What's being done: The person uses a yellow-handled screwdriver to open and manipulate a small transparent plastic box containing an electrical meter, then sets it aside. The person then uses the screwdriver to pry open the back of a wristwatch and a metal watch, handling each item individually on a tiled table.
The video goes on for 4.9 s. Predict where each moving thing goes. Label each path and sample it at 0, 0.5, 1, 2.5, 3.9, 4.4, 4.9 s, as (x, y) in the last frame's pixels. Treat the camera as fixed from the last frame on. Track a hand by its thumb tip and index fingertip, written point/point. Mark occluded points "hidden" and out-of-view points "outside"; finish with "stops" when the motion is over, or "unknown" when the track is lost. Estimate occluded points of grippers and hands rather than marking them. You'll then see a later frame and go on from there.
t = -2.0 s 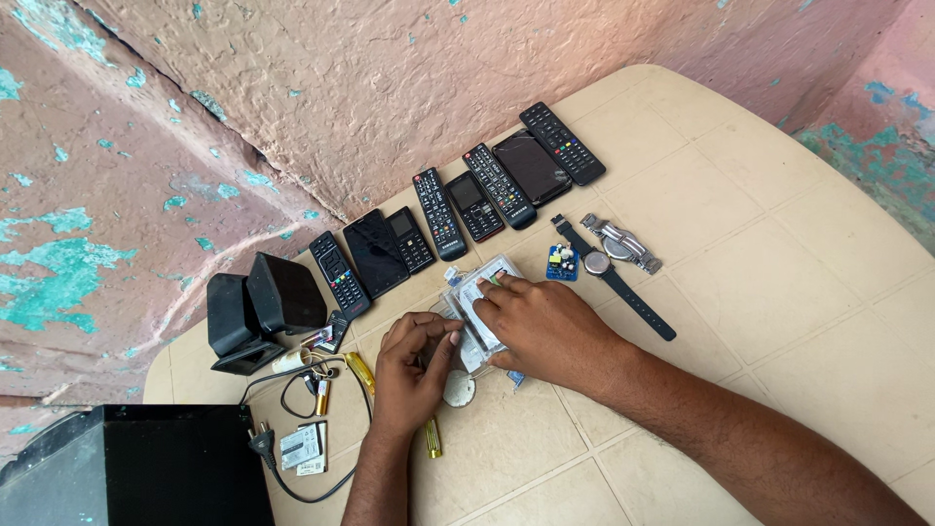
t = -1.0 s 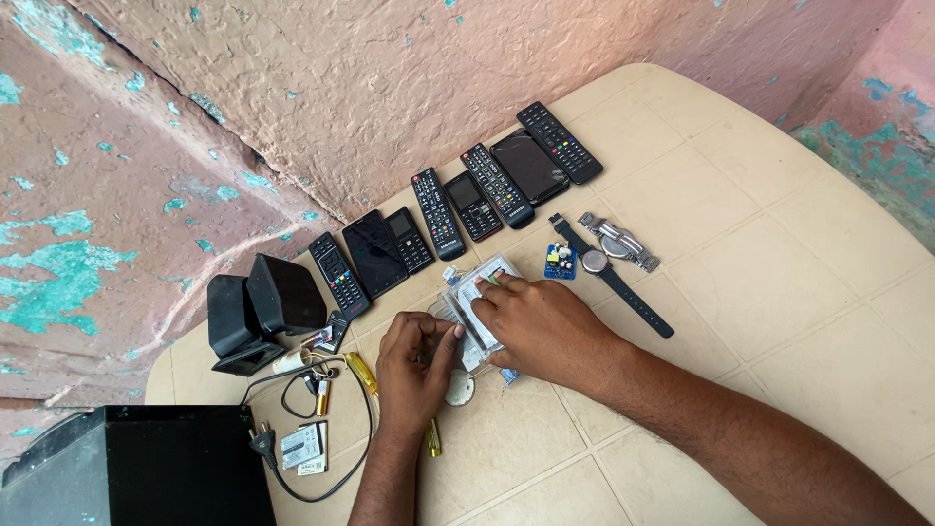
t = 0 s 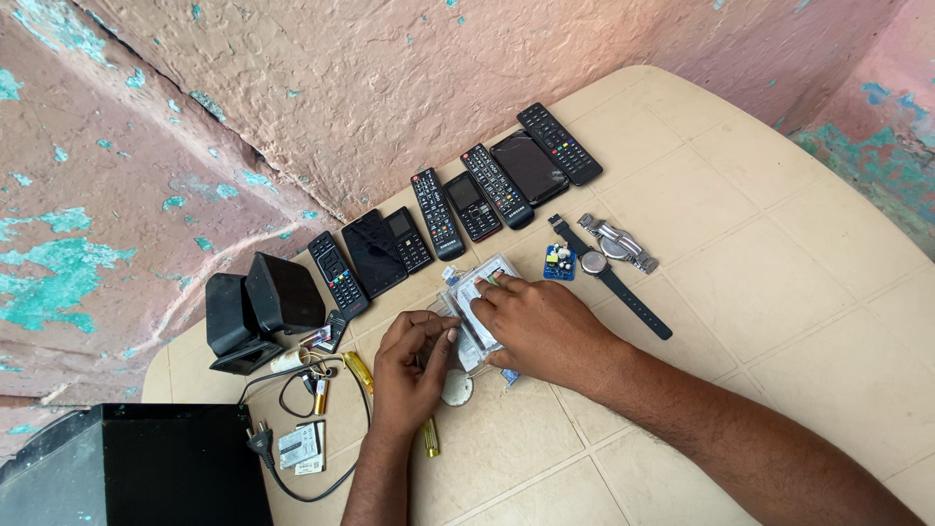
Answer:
electric meter in transparent plastic case: (479, 314) (480, 313) (478, 313) (469, 328) (493, 311) (479, 302) (470, 297)
left hand: (457, 336)/(455, 321) (458, 335)/(451, 325) (460, 332)/(445, 334) (424, 317)/(428, 308) (447, 338)/(448, 325) (439, 334)/(438, 320) (438, 331)/(437, 315)
right hand: (498, 368)/(491, 304) (498, 368)/(485, 302) (497, 367)/(488, 303) (495, 380)/(460, 273) (534, 241)/(495, 282) (510, 287)/(494, 259) (479, 286)/(480, 255)

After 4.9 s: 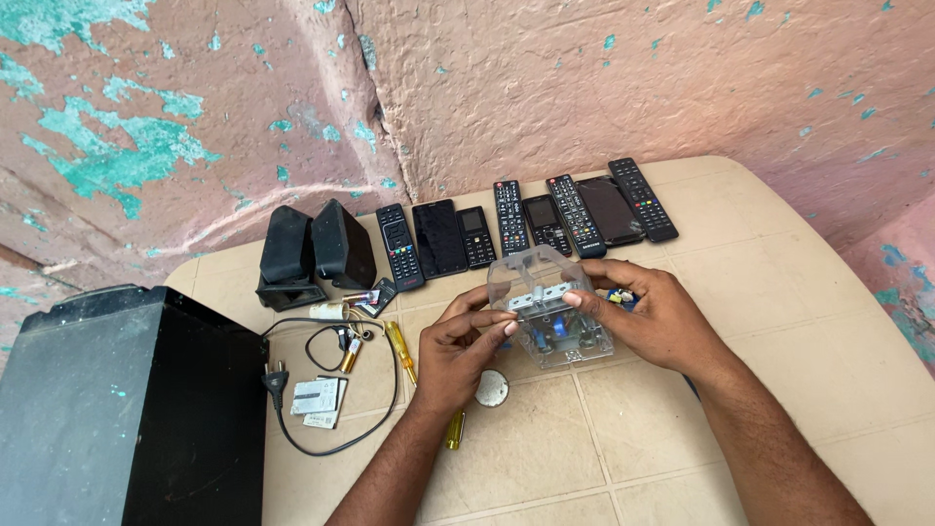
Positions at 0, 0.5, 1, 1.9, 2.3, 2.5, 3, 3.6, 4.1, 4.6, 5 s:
electric meter in transparent plastic case: (549, 308) (548, 329) (537, 329) (553, 353) (562, 357) stops
left hand: (510, 330)/(513, 315) (507, 327)/(512, 316) (466, 333)/(474, 325) (528, 366)/(534, 356) (540, 378)/(542, 366) (541, 381)/(543, 369) (544, 384)/(548, 369) (545, 388)/(555, 373) stops
right hand: (572, 300)/(571, 274) (571, 297)/(566, 291) (559, 334)/(561, 286) (582, 401)/(572, 388) (598, 414)/(580, 395) (596, 426)/(584, 395) (595, 391)/(594, 366) (599, 369)/(597, 340) (599, 372)/(594, 350) (598, 369)/(593, 351) (608, 359)/(598, 345)

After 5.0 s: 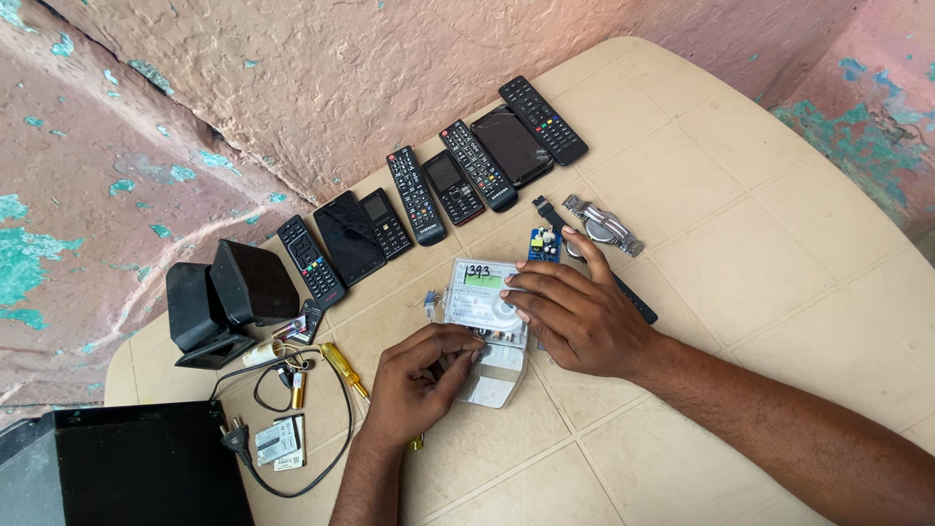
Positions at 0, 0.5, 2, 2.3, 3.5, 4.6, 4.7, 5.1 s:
yellow-handled screwdriver: (416, 443) (416, 443) (416, 443) (416, 443) (338, 396) (446, 329) stops
left hand: (474, 358)/(478, 344) (479, 361)/(477, 339) (477, 361)/(473, 341) (478, 359)/(473, 339) (356, 412)/(337, 393) (436, 340)/(423, 308) stops
right hand: (525, 312)/(512, 301) (536, 300)/(515, 280) (536, 295)/(522, 276) (535, 296)/(520, 275) (504, 350)/(501, 326) (498, 377)/(493, 324) stops

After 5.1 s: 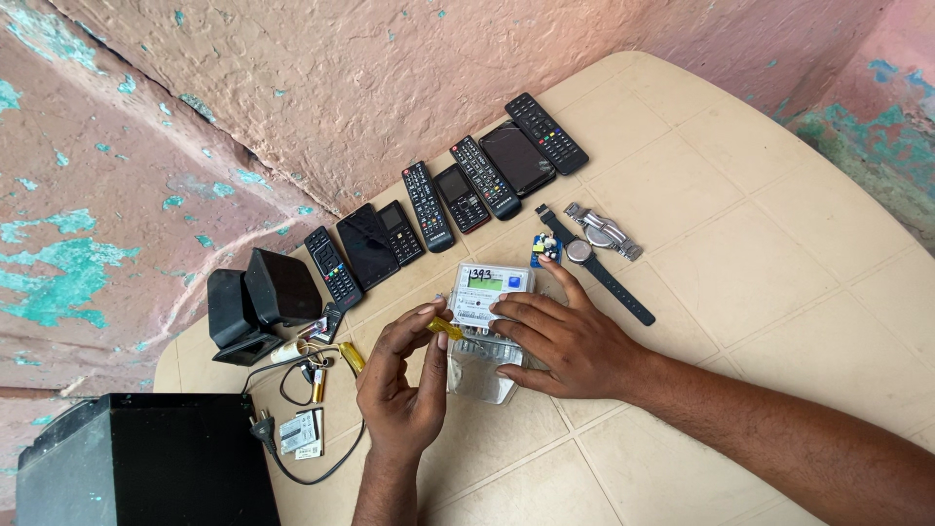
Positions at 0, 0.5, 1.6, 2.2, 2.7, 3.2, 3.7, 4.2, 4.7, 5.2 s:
yellow-handled screwdriver: (447, 329) (448, 330) (452, 334) (446, 329) (448, 329) (450, 329) (449, 328) (448, 330) (464, 340) (452, 334)
left hand: (442, 339)/(432, 311) (445, 340)/(431, 314) (450, 344)/(443, 320) (441, 336)/(426, 313) (443, 335)/(432, 315) (443, 337)/(433, 314) (439, 338)/(430, 317) (436, 340)/(427, 315) (470, 353)/(456, 326) (456, 347)/(443, 327)

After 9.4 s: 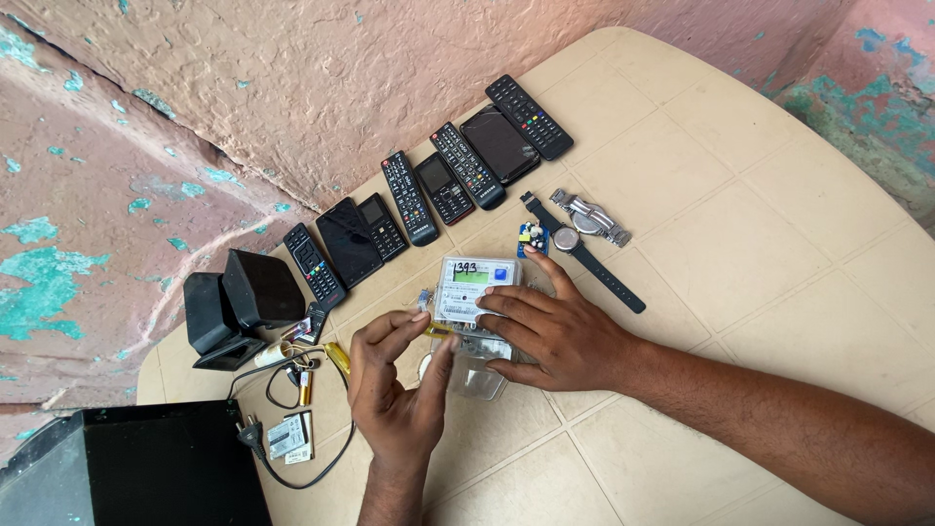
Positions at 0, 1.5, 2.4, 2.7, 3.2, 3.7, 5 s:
left hand: (450, 345)/(426, 320) (444, 344)/(429, 329) (456, 353)/(440, 337) (444, 349)/(434, 329) (440, 343)/(433, 328) (436, 343)/(420, 322) (439, 341)/(429, 323)

